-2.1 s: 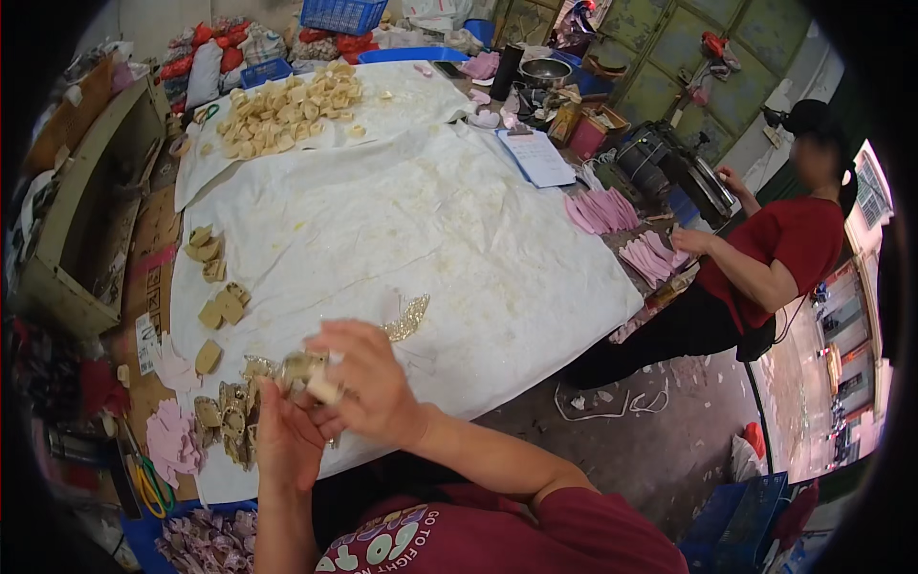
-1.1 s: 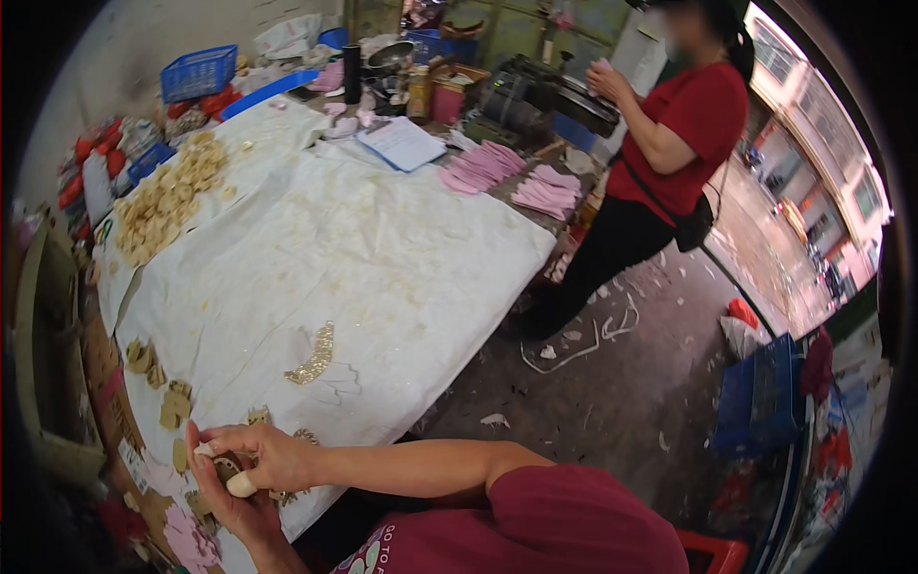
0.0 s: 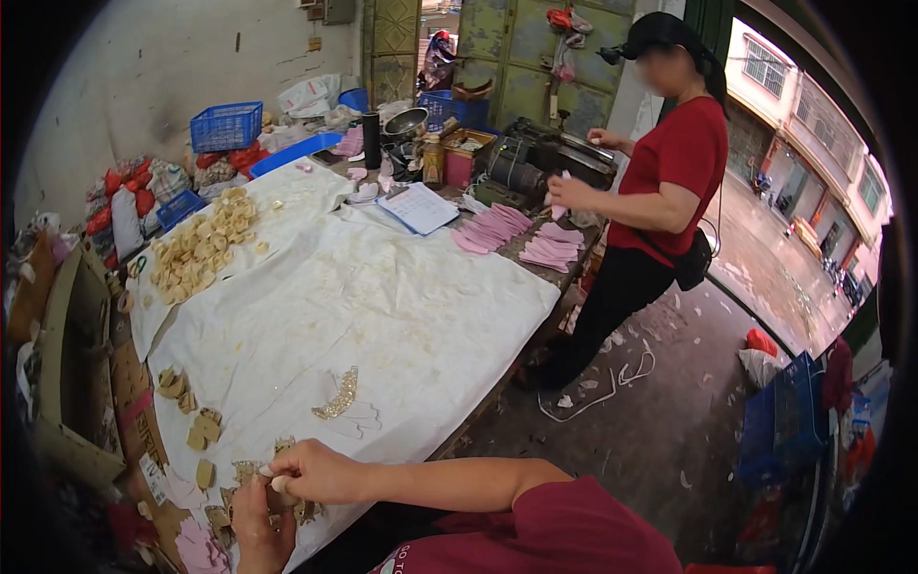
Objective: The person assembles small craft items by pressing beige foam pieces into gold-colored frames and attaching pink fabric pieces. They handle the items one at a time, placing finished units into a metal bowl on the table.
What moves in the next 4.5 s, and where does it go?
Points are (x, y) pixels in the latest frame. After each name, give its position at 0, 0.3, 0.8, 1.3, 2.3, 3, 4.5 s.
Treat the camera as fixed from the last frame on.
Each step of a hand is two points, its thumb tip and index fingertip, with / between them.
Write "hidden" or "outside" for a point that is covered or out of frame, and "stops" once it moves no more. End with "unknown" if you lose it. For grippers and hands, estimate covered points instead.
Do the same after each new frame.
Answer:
beige heel block with gold wrap: (278, 497) (275, 498) (269, 470) (278, 457) (287, 453) stops
curved gold strip with gray backing: (343, 397) (343, 397) (343, 397) (343, 397) (325, 409) (344, 392) (261, 405)
left hand: (283, 509)/(255, 474) (287, 515)/(257, 483) (287, 473)/(251, 461) (290, 462)/(259, 458) (279, 484)/(239, 456) (336, 405)/(328, 396) (251, 401)/(256, 406)
right hand: (275, 483)/(273, 484) (276, 485)/(273, 480) (268, 444)/(254, 444) (282, 441)/(263, 431) (339, 409)/(327, 397) (368, 374)/(353, 369) (385, 393)/(377, 386)

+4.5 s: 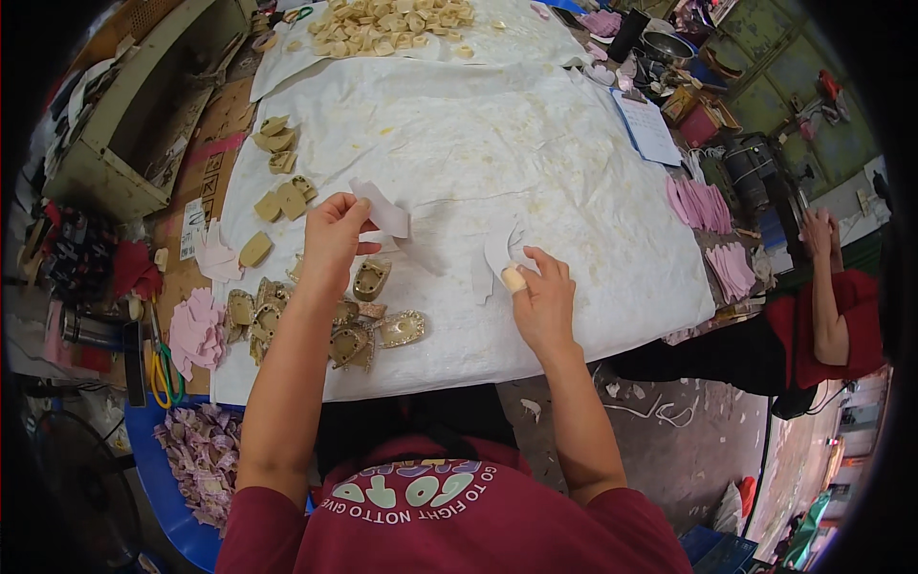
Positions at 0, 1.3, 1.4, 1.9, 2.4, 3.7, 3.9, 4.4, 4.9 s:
beige heel block: (291, 201) (291, 201) (291, 201) (291, 201) (289, 207) (347, 353) (334, 356) (335, 322) (353, 324)
curved gold strip with gray backing: (382, 212) (383, 213) (398, 227) (299, 237) (207, 232) (303, 322) (296, 322) (300, 310) (333, 317)
curved gold strip with gray backing: (501, 253) (517, 254) (513, 263) (593, 282) hidden hidden hidden hidden hidden
left hand: (368, 199)/(370, 208) (339, 201)/(368, 191) (359, 212)/(381, 203) (272, 237)/(290, 220) (190, 237)/(211, 217) (301, 309)/(347, 268) (283, 310)/(335, 268) (309, 310)/(332, 283) (333, 322)/(354, 301)
right hand: (521, 282)/(520, 269) (528, 278)/(523, 257) (534, 276)/(529, 260) (613, 263)/(613, 251) (314, 213)/(284, 196) (387, 345)/(379, 322) (376, 347)/(366, 324) (390, 322)/(378, 303) (403, 325)/(390, 306)

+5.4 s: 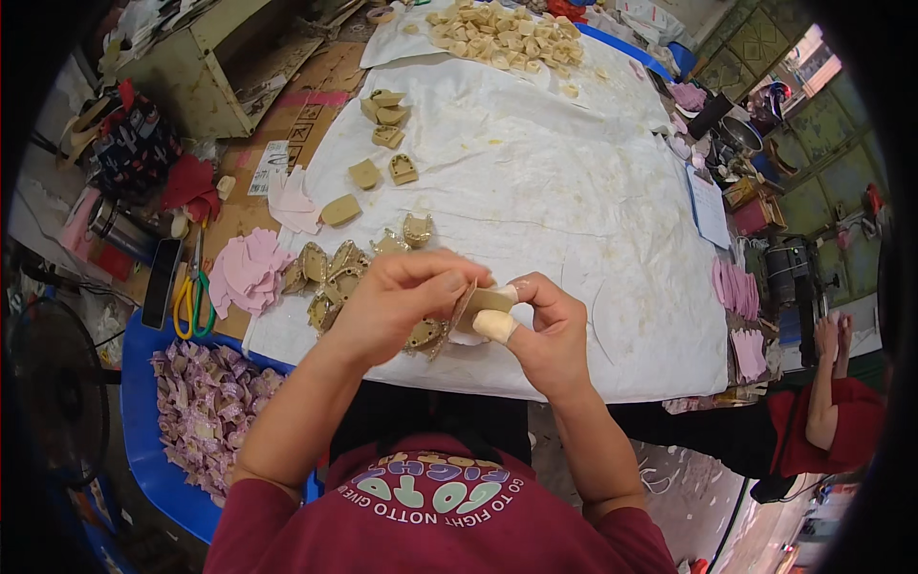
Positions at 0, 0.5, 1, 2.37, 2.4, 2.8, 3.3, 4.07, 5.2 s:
beige heel block: (483, 310) (474, 316) (469, 331) (467, 312) (464, 312) (482, 296) (477, 285) (454, 270) (451, 326)
curved gold strip with gray backing: (463, 309) (455, 317) (490, 307) (474, 320) (471, 319) (489, 293) (489, 278) (466, 260) (452, 325)
left hand: (460, 291)/(477, 279) (459, 300)/(465, 290) (447, 349)/(450, 338) (470, 308)/(460, 296) (466, 308)/(457, 295) (479, 292)/(465, 263) (442, 246)/(447, 217) (427, 250)/(430, 207) (423, 344)/(450, 288)
right hand: (486, 321)/(498, 309) (476, 332)/(495, 321) (525, 324)/(537, 253) (493, 305)/(494, 292) (489, 302)/(492, 291) (511, 292)/(515, 290) (484, 282)/(469, 241) (439, 280)/(443, 224) (469, 326)/(459, 306)

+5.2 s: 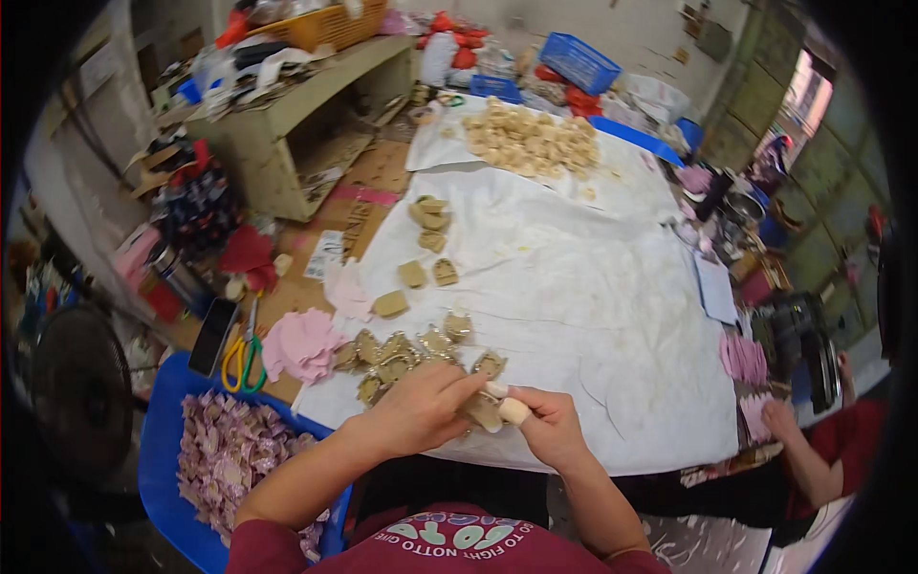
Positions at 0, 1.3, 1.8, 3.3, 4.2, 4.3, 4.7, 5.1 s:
beige heel block: (483, 409) (493, 366) hidden (519, 363) stops
beige heel block: (445, 271) (445, 271) (445, 271) (444, 271) (503, 406) (521, 410) (518, 409) (522, 395)
curved gold strip with gray backing: (483, 409) (497, 362) hidden (520, 362) stops
curved gold strip with gray backing: (614, 409) (614, 409) (612, 396) (411, 262) (510, 364) (504, 371) stops
left hand: (462, 422)/(488, 377) (500, 383)/(482, 354) (492, 413)/(502, 371) (388, 254)/(392, 252) (477, 349)/(496, 340) (467, 356)/(484, 344) (482, 372)/(506, 360) (494, 380)/(507, 367)
right hand: (501, 407)/(493, 392) (501, 368)/(498, 340) (614, 424)/(623, 405) (451, 276)/(449, 260) (503, 422)/(513, 383) (522, 428)/(536, 396) (529, 420)/(536, 401) (537, 412)/(544, 393)

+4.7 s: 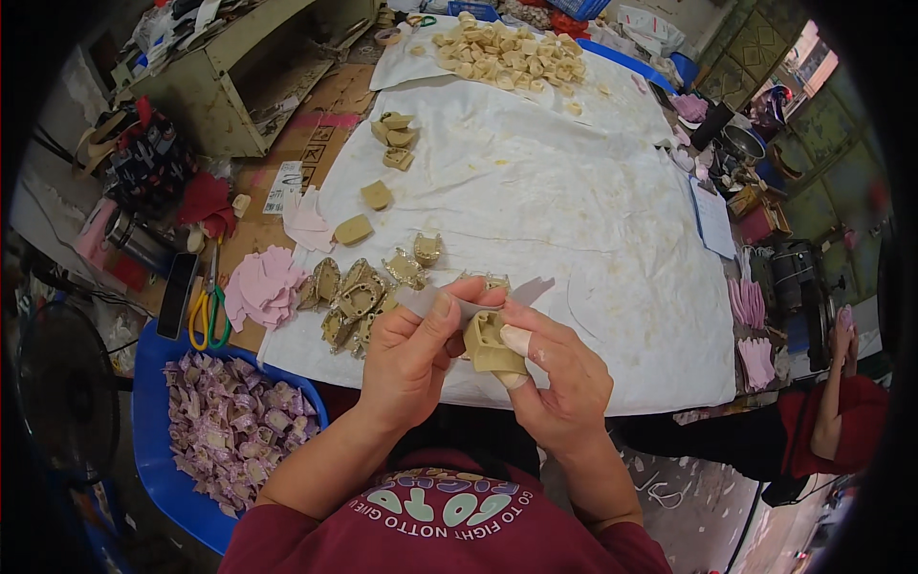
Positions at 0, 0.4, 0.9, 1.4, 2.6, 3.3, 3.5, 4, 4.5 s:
beige heel block: (492, 344) (496, 326) (490, 329) (487, 330) (493, 360) (493, 314) (502, 316) (483, 323) (474, 310)
curved gold strip with gray backing: (476, 304) (471, 303) (476, 323) (465, 331) (520, 345) (501, 324) (511, 319) (534, 339) (532, 328)
left hand: (445, 299)/(477, 283) (463, 309)/(479, 292) (464, 327)/(478, 315) (477, 318)/(488, 318) (463, 381)/(478, 379) (478, 327)/(490, 319) (479, 323)/(487, 315) (450, 320)/(448, 303) (410, 268)/(450, 255)
right hand: (508, 357)/(514, 334) (518, 347)/(524, 324) (507, 344)/(514, 328) (495, 346)/(508, 335) (546, 357)/(537, 331) (524, 340)/(516, 302) (519, 338)/(503, 312) (482, 330)/(494, 323) (477, 350)/(483, 328)

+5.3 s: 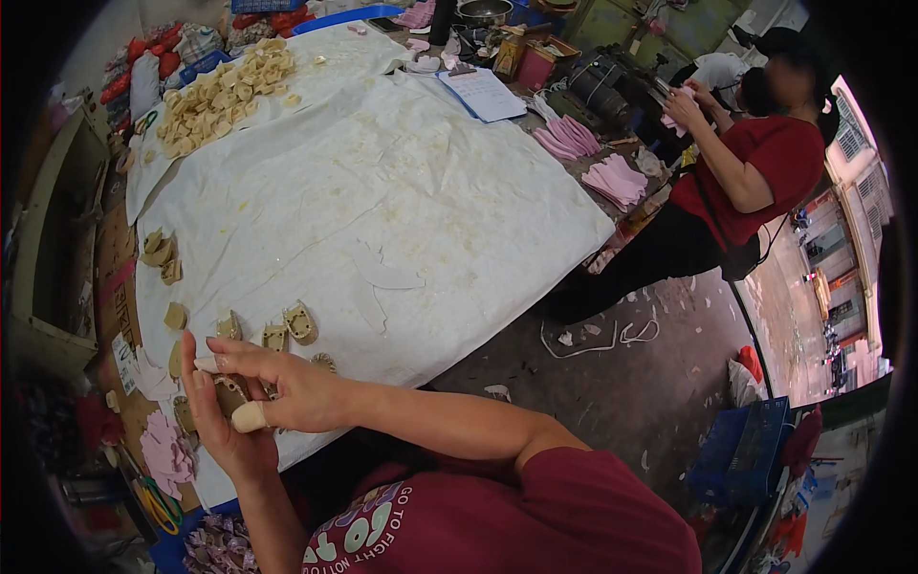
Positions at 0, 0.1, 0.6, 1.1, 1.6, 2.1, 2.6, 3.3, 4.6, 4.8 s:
beige heel block: (229, 395) (236, 392) (246, 392) (259, 394) (272, 381) (269, 364) (268, 361) hidden hidden hidden
beige heel block: (175, 316) (175, 316) (175, 316) (175, 316) (175, 316) (175, 316) (175, 316) (175, 316) (185, 282) (167, 294)
curved gold strip with gray backing: (229, 395) (236, 392) (246, 392) (259, 394) (272, 381) (265, 358) (268, 361) hidden hidden hidden
curved gold strip with gray backing: (387, 274) (387, 274) (387, 274) hidden hidden hidden hidden (381, 264) (154, 349) (130, 356)
left hand: (197, 381)/(197, 335) (201, 379)/(200, 334) (224, 417)/(207, 335) (271, 415)/(208, 356) (281, 399)/(248, 365) (285, 376)/(246, 361) (285, 372)/(246, 358) (315, 376)/(285, 345) (146, 351)/(158, 335) (133, 346)/(141, 330)
right hand: (234, 411)/(211, 374) (240, 417)/(208, 366) (263, 421)/(223, 358) (263, 363)/(247, 354) (286, 365)/(269, 345) (279, 330)/(262, 332) (277, 347)/(258, 319) (387, 283)/(381, 253) (181, 289)/(186, 283) (180, 312)/(173, 288)

